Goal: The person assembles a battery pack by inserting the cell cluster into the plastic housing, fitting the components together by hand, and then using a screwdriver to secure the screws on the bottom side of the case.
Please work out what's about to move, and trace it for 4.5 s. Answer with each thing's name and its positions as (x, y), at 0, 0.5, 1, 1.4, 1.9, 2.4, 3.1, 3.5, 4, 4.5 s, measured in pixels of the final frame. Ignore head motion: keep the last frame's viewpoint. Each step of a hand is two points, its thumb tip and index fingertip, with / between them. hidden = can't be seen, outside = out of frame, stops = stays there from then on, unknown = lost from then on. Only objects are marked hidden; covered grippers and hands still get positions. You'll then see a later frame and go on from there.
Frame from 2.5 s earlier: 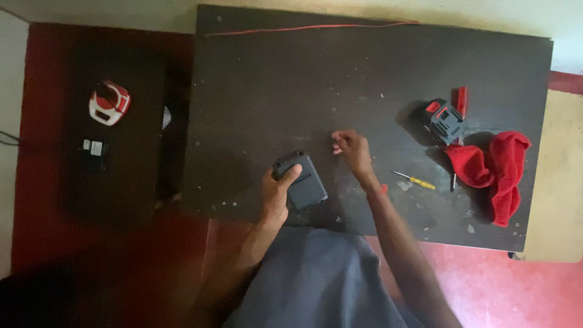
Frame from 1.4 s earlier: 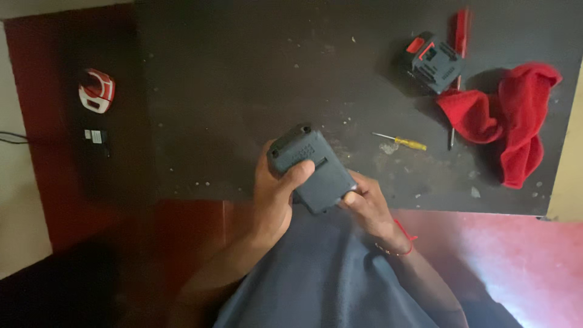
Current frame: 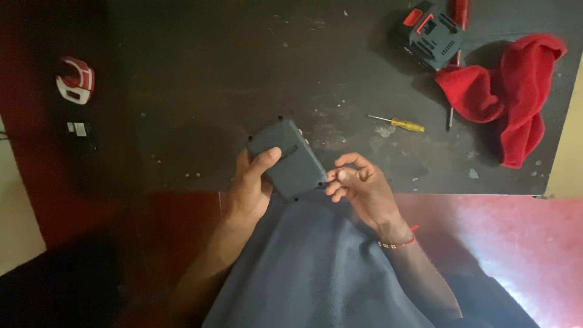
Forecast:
dark grey battery pack: (287, 159) (284, 155) (282, 152) (285, 152) (284, 151) (287, 153) (304, 175) (305, 177) (306, 181) (306, 183)
left hand: (275, 153)/(288, 135) (279, 152)/(272, 135) (276, 150)/(266, 133) (281, 151)/(270, 134) (278, 150)/(271, 134) (276, 151)/(277, 137) (310, 181)/(302, 144) (309, 184)/(305, 148) (311, 189)/(306, 151) (307, 191)/(307, 153)
right hand: (342, 172)/(337, 168) (339, 171)/(334, 162) (339, 174)/(338, 165) (334, 175)/(332, 168) (330, 175)/(332, 167) (349, 165)/(346, 155) (349, 161)/(350, 151) (336, 162)/(337, 154) (331, 167)/(332, 156) (332, 174)/(328, 160)

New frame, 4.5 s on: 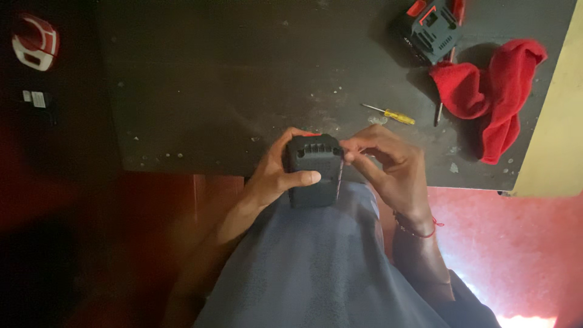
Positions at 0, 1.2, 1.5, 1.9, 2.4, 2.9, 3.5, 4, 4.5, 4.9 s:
dark grey battery pack: (314, 170) (266, 157) (289, 158) (307, 157) (316, 162) (320, 167) (315, 137) (323, 134) stops
small yellow screwdriver: (394, 116) (394, 116) (394, 116) (394, 116) (394, 116) (394, 116) (394, 116) (384, 113) (336, 146) (331, 148)
left hand: (316, 177)/(315, 141) (262, 154)/(258, 129) (295, 157)/(287, 127) (319, 160)/(312, 128) (326, 166)/(321, 130) (328, 171)/(331, 137) (313, 128)/(320, 111) (322, 130)/(317, 110) (323, 130)/(311, 105) (335, 118)/(331, 100)
right hand: (346, 161)/(343, 147) (274, 51)/(261, 35) (319, 88)/(321, 85) (318, 153)/(314, 142) (323, 153)/(321, 143) (332, 153)/(331, 141) (368, 121)/(377, 110) (391, 121)/(397, 115) (353, 142)/(345, 137) (337, 149)/(337, 141)

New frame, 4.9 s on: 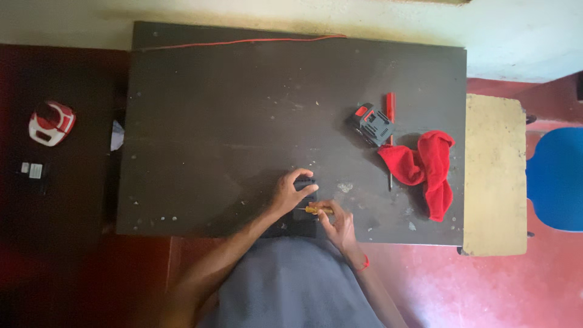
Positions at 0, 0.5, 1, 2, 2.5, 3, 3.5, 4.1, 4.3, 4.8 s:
small yellow screwdriver: (315, 210) (355, 197) (346, 192) (318, 181) stops
right hand: (319, 211)/(318, 205) (361, 188)/(364, 182) (347, 184)/(358, 174) (325, 187)/(325, 168) (322, 188)/(323, 173) (316, 190)/(319, 178) (314, 188)/(319, 178) (321, 191)/(317, 179) (320, 186)/(319, 179) (316, 186)/(326, 181)

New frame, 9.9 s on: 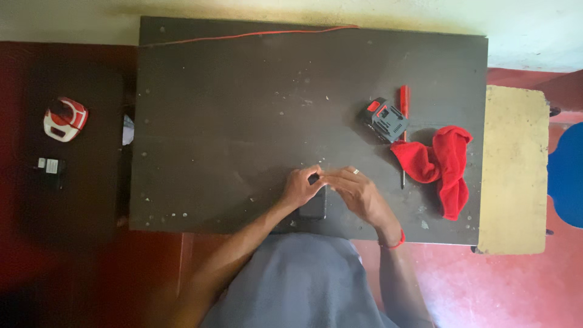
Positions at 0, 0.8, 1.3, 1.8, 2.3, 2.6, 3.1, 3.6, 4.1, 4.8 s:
left hand: (326, 182)/(319, 177) (328, 180)/(322, 176) (327, 180)/(323, 167) (326, 179)/(324, 174) (325, 179)/(323, 173) (327, 180)/(324, 178) (325, 179)/(320, 173) (328, 182)/(323, 175) (326, 181)/(322, 174) (309, 188)/(311, 172)
right hand: (331, 190)/(324, 177) (335, 188)/(327, 176) (332, 188)/(322, 173) (325, 184)/(329, 174) (331, 187)/(324, 175) (325, 188)/(328, 175) (332, 186)/(324, 174) (327, 194)/(321, 176) (334, 183)/(329, 175) (331, 179)/(333, 169)

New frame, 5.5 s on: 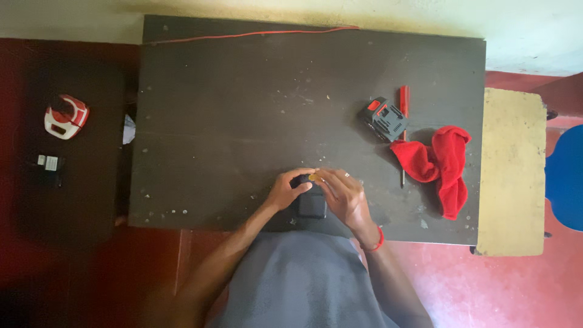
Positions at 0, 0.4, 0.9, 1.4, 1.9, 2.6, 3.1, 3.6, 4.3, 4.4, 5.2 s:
small yellow screwdriver: (314, 177) (314, 178) (311, 180) (312, 182) (308, 183) (311, 180) (312, 177) (303, 182) (303, 181) (303, 181) hidden
right hand: (318, 183)/(319, 171) (318, 184)/(317, 174) (304, 188)/(316, 179) (305, 188)/(314, 182) (305, 195)/(306, 177) (313, 189)/(304, 179) (306, 181)/(317, 174) (300, 189)/(305, 180) (301, 184)/(303, 177) (301, 181)/(302, 176) (303, 194)/(302, 178)

